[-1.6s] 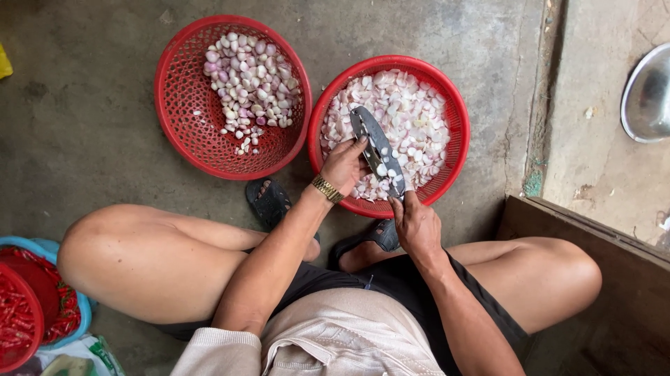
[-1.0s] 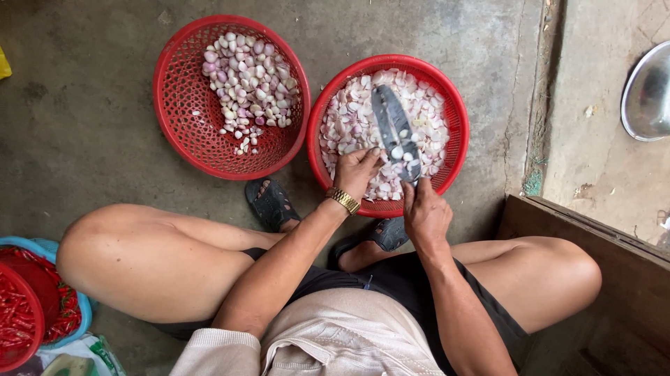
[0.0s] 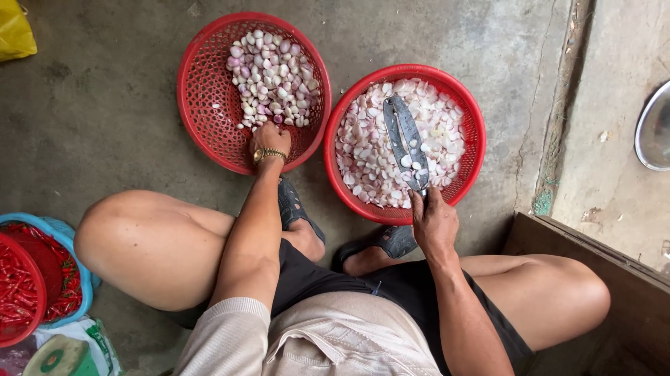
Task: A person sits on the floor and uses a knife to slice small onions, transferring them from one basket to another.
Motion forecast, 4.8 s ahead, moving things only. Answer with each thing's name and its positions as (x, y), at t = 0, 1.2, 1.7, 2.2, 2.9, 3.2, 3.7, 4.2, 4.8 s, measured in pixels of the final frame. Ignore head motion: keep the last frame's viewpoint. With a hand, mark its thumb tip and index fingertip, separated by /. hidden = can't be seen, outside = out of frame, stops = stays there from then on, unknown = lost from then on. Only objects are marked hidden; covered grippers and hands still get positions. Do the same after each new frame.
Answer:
slotted slicing knife: (407, 147) (398, 148) (385, 158) (389, 157) (404, 148) (398, 149) (386, 153) (393, 154) (385, 159)
left hand: (280, 131)/(277, 136) (382, 140)/(379, 149) (374, 133)/(379, 141) (376, 133)/(372, 147) (261, 129)/(261, 134) (263, 135)/(261, 137) (320, 111)/(322, 113) (351, 113)/(376, 127) (381, 133)/(375, 139)
right hand: (409, 190)/(422, 200) (405, 195)/(418, 205) (397, 206)/(412, 214) (400, 202)/(415, 211) (409, 191)/(422, 198) (405, 193)/(417, 197) (398, 197)/(411, 201) (403, 199)/(416, 203) (399, 205)/(412, 214)

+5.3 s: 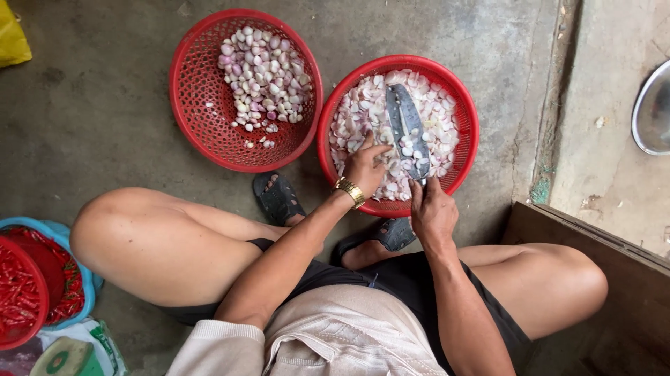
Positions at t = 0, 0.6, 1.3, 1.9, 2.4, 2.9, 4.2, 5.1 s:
slotted slicing knife: (408, 136) (400, 141) (393, 142) (400, 137) (402, 136) (403, 132) (384, 149) (400, 133)
left hand: (380, 167)/(391, 150) (267, 140)/(265, 142) (342, 112)/(342, 112) (381, 137)/(384, 147) (388, 143)/(391, 151) (260, 128)/(255, 128) (362, 125)/(366, 132) (384, 148)/(383, 141)
right hand: (412, 181)/(423, 189) (405, 186)/(416, 194) (402, 188)/(411, 193) (406, 181)/(416, 193) (409, 184)/(420, 191) (413, 181)/(428, 176) (398, 195)/(411, 197) (410, 182)/(424, 175)

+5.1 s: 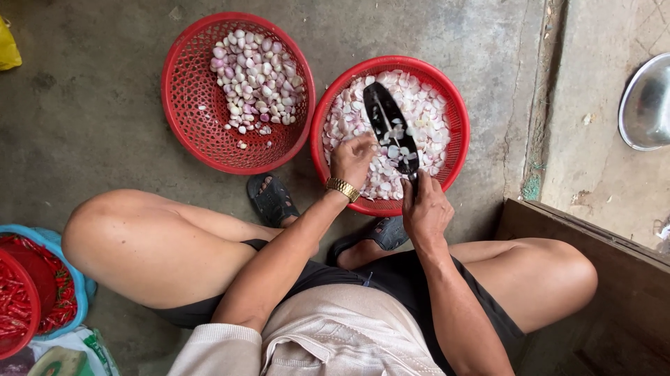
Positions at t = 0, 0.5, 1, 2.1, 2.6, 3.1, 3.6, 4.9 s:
slotted slicing knife: (393, 133) (390, 129) (398, 127) (411, 122) (420, 117) (408, 119) (375, 140) (392, 139)
left hand: (378, 148)/(376, 141) (407, 155)/(405, 153) (378, 153)/(382, 150) (313, 104)/(307, 106) (293, 106)/(289, 97) (270, 139)/(261, 137) (339, 116)/(342, 116) (344, 116)/(340, 101)
right hand: (404, 181)/(418, 174) (401, 181)/(416, 170) (407, 179)/(420, 170) (414, 177)/(425, 169) (417, 173)/(427, 168) (411, 174)/(420, 170) (388, 187)/(398, 183) (400, 186)/(408, 186)

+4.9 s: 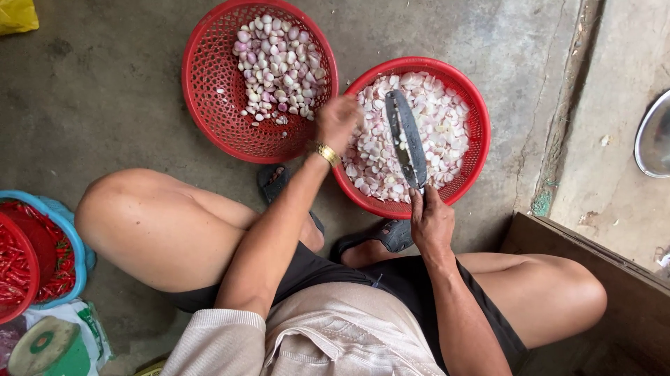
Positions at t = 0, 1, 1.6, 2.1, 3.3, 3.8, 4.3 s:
slotted slicing knife: (407, 142) (414, 138) (410, 143) (398, 149) (415, 140) (426, 136) (433, 142)
left hand: (360, 114)/(358, 98) (304, 99)/(302, 93) (375, 122)/(375, 122) (381, 128)/(380, 138) (283, 118)/(275, 117) (315, 102)/(312, 100) (343, 158)/(340, 161)
right hand: (412, 190)/(419, 190) (413, 187)/(420, 188) (413, 194)/(426, 191) (409, 196)/(422, 196) (416, 187)/(423, 190) (419, 185)/(424, 191) (420, 192)/(428, 201)

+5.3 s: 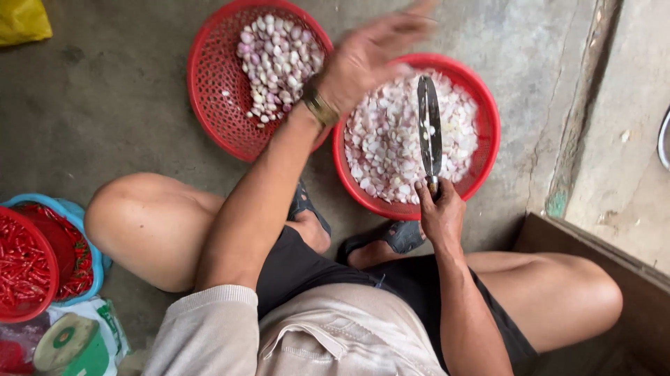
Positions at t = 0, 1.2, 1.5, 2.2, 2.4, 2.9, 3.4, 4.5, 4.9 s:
slotted slicing knife: (430, 131) (392, 143) (408, 134) (394, 143) (401, 140) (402, 138) (400, 126) (441, 69) (452, 78)
small peeled onion: hidden hidden hidden hidden hidden hidden hidden (368, 58) (389, 51)
left hand: (408, 78)/(419, 21) (352, 101)/(370, 113) (390, 130)/(394, 143) (379, 128)/(376, 140) (392, 130)/(389, 136) (354, 89)/(351, 86) (293, 85)/(285, 77) (364, 55)/(363, 50) (382, 48)/(388, 44)
right hand: (420, 186)/(428, 191) (405, 191)/(417, 192) (414, 181)/(425, 191) (405, 191)/(417, 194) (409, 185)/(418, 195) (407, 184)/(416, 189) (395, 175)/(404, 185) (431, 121)/(430, 138) (442, 130)/(443, 144)

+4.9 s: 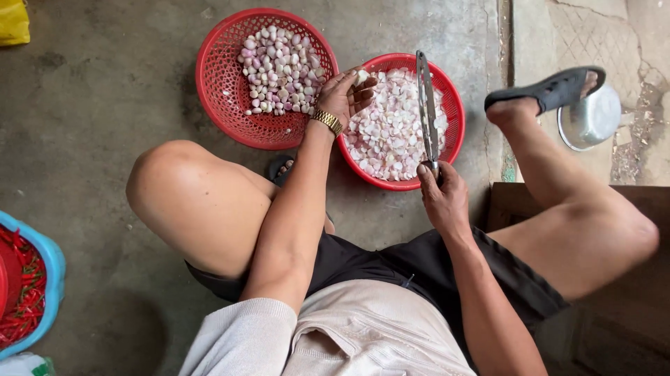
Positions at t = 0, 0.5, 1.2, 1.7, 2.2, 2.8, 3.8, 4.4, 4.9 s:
slotted slicing knife: (427, 113) (394, 145) (380, 170) (396, 161) (402, 152) (393, 168) (409, 150) (406, 153) (384, 169)
small peeled onion: (361, 76) (361, 116) hidden hidden hidden hidden hidden hidden hidden
left hand: (354, 75)/(360, 69) (354, 120)/(357, 107) (358, 144)/(363, 141) (380, 158)/(387, 155) (378, 143)/(389, 153) (378, 146)/(378, 157) (390, 176)/(393, 170) (291, 105)/(284, 103) (333, 127)/(350, 137)
right hand: (420, 168)/(423, 181) (410, 198)/(421, 196) (398, 215)/(409, 214) (411, 210)/(420, 216) (415, 202)/(424, 209) (408, 216)/(420, 218) (419, 200)/(431, 201) (416, 202)/(424, 207) (401, 214)/(412, 213)

